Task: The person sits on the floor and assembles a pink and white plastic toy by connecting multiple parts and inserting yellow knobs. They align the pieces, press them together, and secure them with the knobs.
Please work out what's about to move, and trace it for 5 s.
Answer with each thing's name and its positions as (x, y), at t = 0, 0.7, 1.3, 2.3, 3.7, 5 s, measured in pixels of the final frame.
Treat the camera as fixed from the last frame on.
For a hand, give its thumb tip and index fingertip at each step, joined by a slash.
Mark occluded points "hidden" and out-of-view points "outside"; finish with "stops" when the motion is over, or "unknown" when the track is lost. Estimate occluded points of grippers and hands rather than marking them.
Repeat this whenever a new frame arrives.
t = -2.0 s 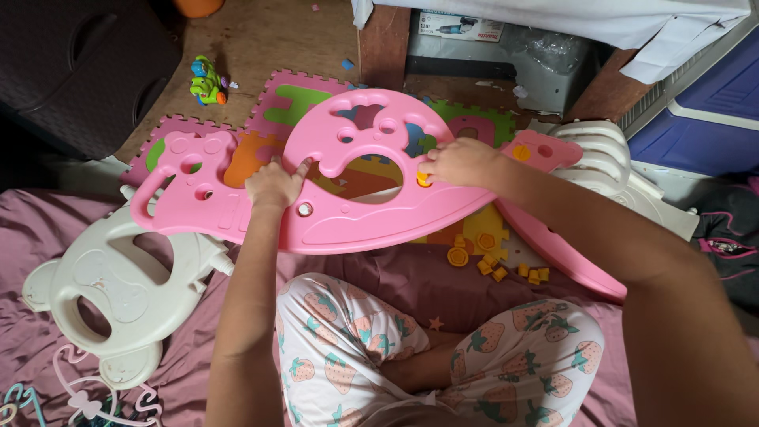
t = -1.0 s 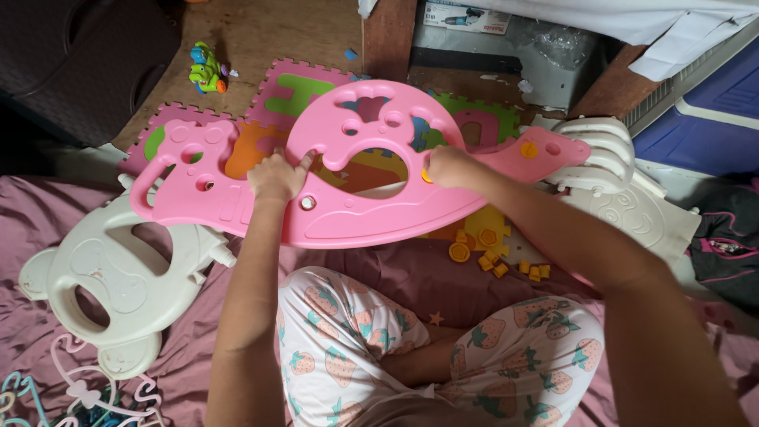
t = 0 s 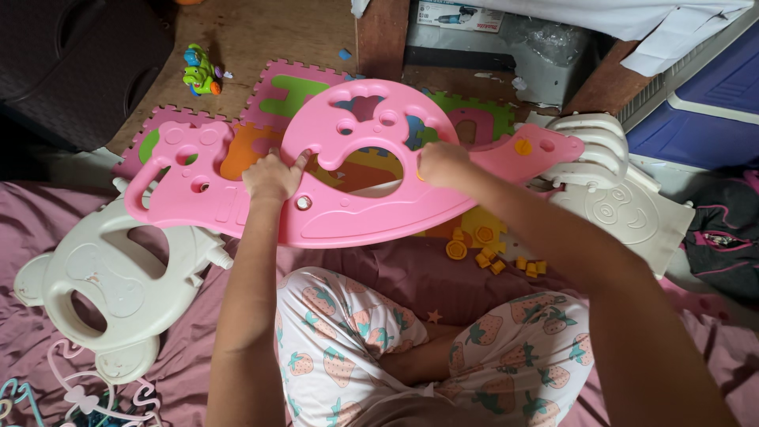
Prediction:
pink snail-shaped plastic side panel: (357, 206) (356, 208) (356, 206) (357, 206) (355, 199) (366, 183)
yellow plastic screw knob: (422, 173) (423, 177) (422, 174) (421, 173) (430, 147) (430, 147)
left hand: (313, 153)/(275, 162) (314, 153)/(273, 156) (311, 151)/(273, 159) (311, 151)/(274, 159) (313, 147)/(274, 158) (180, 196)/(190, 181)
right hand: (421, 161)/(430, 170) (430, 176)/(426, 171) (426, 180)/(426, 163) (434, 178)/(419, 164) (453, 152)/(462, 159) (483, 158)/(483, 157)

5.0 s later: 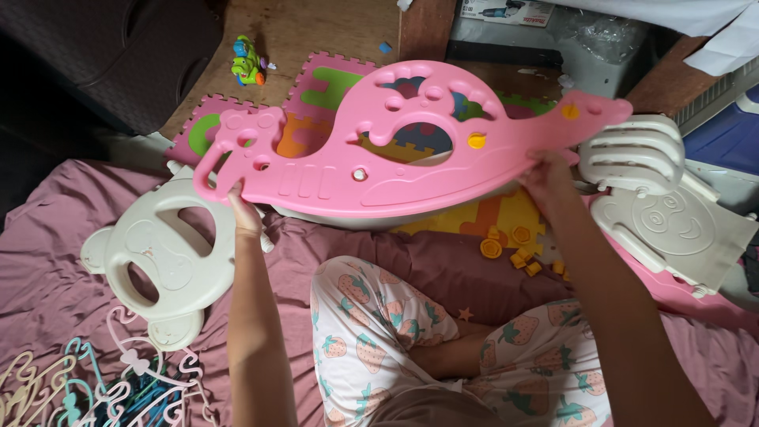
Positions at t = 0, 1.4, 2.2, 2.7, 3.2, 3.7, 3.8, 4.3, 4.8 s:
pink snail-shaped plastic side panel: (410, 173) (410, 164) (434, 172) (427, 172) stops
yellow plastic screw knob: (498, 236) (501, 231) (341, 135) (271, 172) stops
left hand: (235, 180)/(244, 167) (252, 187)/(253, 163) (262, 198)/(262, 191) stops
right hand: (532, 151)/(531, 150) (489, 226)/(503, 223) (355, 146)/(350, 124) (281, 173)/(271, 175) (272, 162)/(286, 158) (271, 164)/(284, 174) (270, 164)/(289, 162) (273, 163)/(279, 165) (273, 172)/(280, 165)

